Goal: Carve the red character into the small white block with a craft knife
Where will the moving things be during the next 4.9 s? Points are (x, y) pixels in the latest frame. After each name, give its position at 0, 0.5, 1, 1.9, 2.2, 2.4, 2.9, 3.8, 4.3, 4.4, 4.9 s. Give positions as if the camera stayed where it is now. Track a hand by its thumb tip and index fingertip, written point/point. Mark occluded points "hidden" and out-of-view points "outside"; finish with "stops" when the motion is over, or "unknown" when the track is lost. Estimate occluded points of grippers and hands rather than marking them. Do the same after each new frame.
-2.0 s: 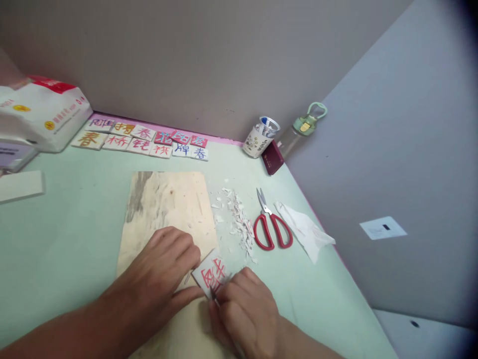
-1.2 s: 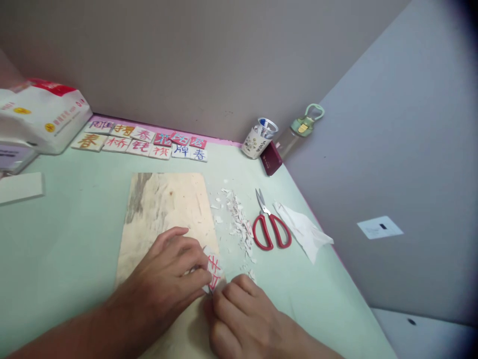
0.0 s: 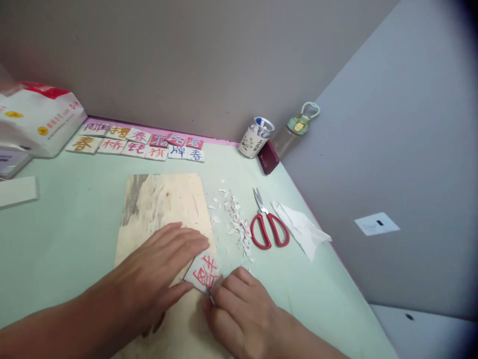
small white block with red character: (204, 271) (202, 275) (202, 277) (202, 278) (202, 278) (202, 279) (202, 279) (201, 290) (207, 296) stops
silver craft knife: (211, 299) (258, 320) (268, 303) (266, 307) (266, 307) (266, 308) (265, 305) (265, 302) (264, 300) (264, 301) (263, 306)
left hand: (185, 265)/(205, 254) (181, 289)/(208, 260) (186, 283)/(207, 266) (192, 286)/(205, 273) (192, 285)/(204, 274) (192, 285)/(204, 273) (192, 285)/(204, 273) (191, 305)/(207, 273) (183, 302)/(184, 301) (181, 298)/(182, 302) (191, 296)/(189, 294)
right hand: (214, 304)/(216, 328) (223, 277)/(231, 306) (227, 273)/(241, 292) (225, 278)/(237, 291) (225, 280)/(237, 292) (226, 281)/(237, 294) (224, 281)/(238, 294) (224, 275)/(238, 293) (222, 277)/(237, 294) (221, 277)/(237, 295) (220, 280)/(235, 300)

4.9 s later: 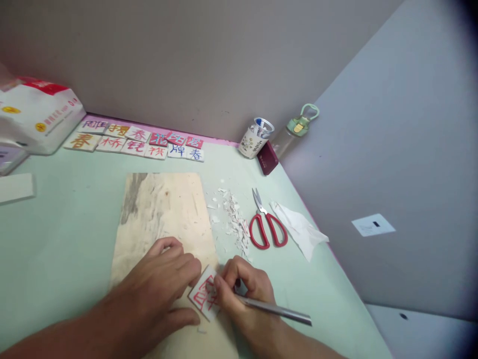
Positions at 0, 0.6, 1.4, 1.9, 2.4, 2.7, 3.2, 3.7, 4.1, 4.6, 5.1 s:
silver craft knife: (261, 305) (260, 320) (251, 333) (253, 330) (263, 308) (270, 291) (269, 303) (265, 307) stops
left hand: (189, 295)/(188, 293) (195, 299)/(211, 275) (195, 293)/(211, 277) (193, 289)/(209, 288) (193, 285)/(189, 302) (192, 306)/(191, 293) (177, 303)/(199, 293) (184, 298)/(198, 286) stops
right hand: (219, 279)/(234, 299) (218, 281)/(229, 306) (218, 288)/(225, 314) (216, 287)/(226, 315) (219, 285)/(236, 305) (229, 271)/(243, 287) (227, 283)/(243, 299) (222, 290)/(236, 301) (219, 286)/(232, 299) stops

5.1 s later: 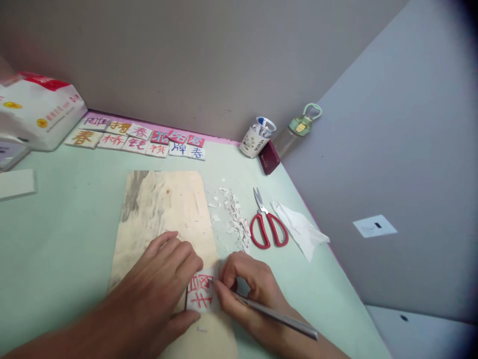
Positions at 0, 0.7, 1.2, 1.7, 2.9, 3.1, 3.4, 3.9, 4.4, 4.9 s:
small white block with red character: (201, 292) (201, 292) (204, 292) (206, 291) (207, 289) (207, 289) (206, 289) (206, 287) (207, 285) (207, 279)
silver craft knife: (264, 310) (261, 306) (260, 297) (260, 303) (261, 299) (260, 304) (259, 306) (258, 314) (257, 309) (206, 307)
left hand: (184, 297)/(199, 283) (185, 297)/(200, 283) (185, 307)/(206, 275) (191, 294)/(200, 288) (184, 292)/(200, 282) (184, 291)/(200, 281) (184, 290)/(199, 280) (188, 291)/(199, 285) (193, 295)/(192, 288) (185, 278)/(190, 288)
right hand: (221, 283)/(234, 299) (221, 286)/(231, 298) (218, 281)/(233, 295) (218, 280)/(233, 296) (221, 278)/(235, 294) (221, 281)/(233, 297) (218, 282)/(231, 298) (216, 283)/(229, 302) (215, 282)/(229, 300) (209, 301)/(207, 339)

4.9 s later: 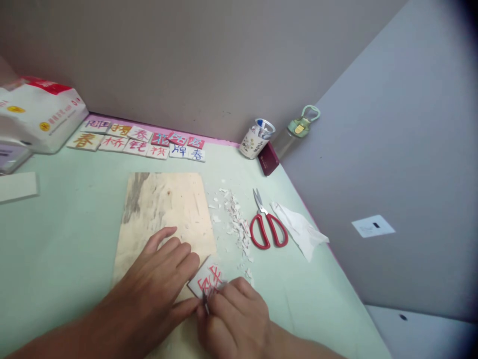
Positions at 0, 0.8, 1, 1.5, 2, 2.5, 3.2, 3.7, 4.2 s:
small white block with red character: (208, 279) (210, 275) (211, 274) (212, 272) (212, 273) (212, 273) (205, 275) (197, 282) (199, 279)
silver craft knife: (207, 307) (227, 333) (228, 333) (229, 332) (229, 330) (230, 334) (238, 331) (262, 295) (268, 301)
left hand: (186, 279)/(191, 289) (196, 272)/(196, 296) (197, 273)/(195, 296) (203, 275)/(203, 291) (201, 284)/(202, 294) (197, 268)/(194, 290) (184, 278)/(216, 256) (179, 289)/(207, 267) (178, 285)/(203, 276)
right hand: (210, 301)/(208, 339) (215, 293)/(215, 326) (217, 294)/(216, 326) (214, 292)/(213, 320) (214, 291)/(214, 322) (214, 292)/(215, 324) (214, 290)/(217, 318) (224, 287)/(242, 297) (226, 279)/(242, 296)

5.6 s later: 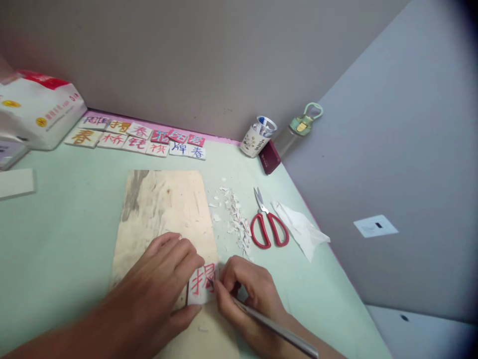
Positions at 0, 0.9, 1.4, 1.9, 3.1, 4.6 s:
small white block with red character: (202, 282) (202, 283) (202, 284) (202, 284) (199, 289) (201, 293)
silver craft knife: (265, 320) (260, 327) (262, 328) (260, 331) (261, 319) (260, 304)
left hand: (187, 290)/(202, 283) (188, 290)/(199, 285) (188, 289)/(198, 287) (189, 287)/(200, 284) (192, 313)/(211, 271) (190, 307)/(188, 291)
right hand: (222, 281)/(235, 303) (218, 288)/(229, 305) (217, 288)/(229, 306) (218, 291)/(228, 309) (218, 293)/(233, 310) (218, 285)/(235, 301)

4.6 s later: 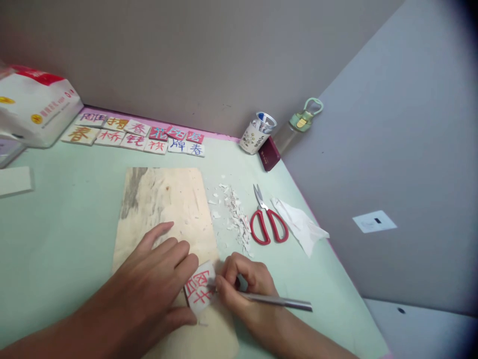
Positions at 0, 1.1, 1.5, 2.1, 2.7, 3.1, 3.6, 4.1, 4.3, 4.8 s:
small white block with red character: (201, 288) (205, 292) (203, 293) (202, 293) (208, 281) (207, 277) (204, 277) (197, 274) (204, 278) (204, 279)
silver craft knife: (260, 298) (266, 304) (267, 321) (261, 301) (275, 274) (272, 275) (267, 280) (263, 297) (265, 299) (263, 313)
left hand: (190, 302)/(188, 287) (198, 290)/(195, 296) (199, 286)/(195, 298) (193, 292)/(207, 283) (193, 275)/(200, 291) (191, 290)/(201, 272) (185, 284)/(211, 253) (182, 275)/(209, 250) (178, 277)/(211, 250) (185, 289)/(204, 273)
right hand: (218, 281)/(235, 296) (220, 279)/(236, 296) (217, 284)/(234, 307) (218, 281)/(235, 298) (232, 261)/(248, 273) (232, 261)/(247, 272) (228, 264)/(243, 274) (223, 290)/(241, 300) (222, 294)/(241, 302) (217, 288)/(229, 305)

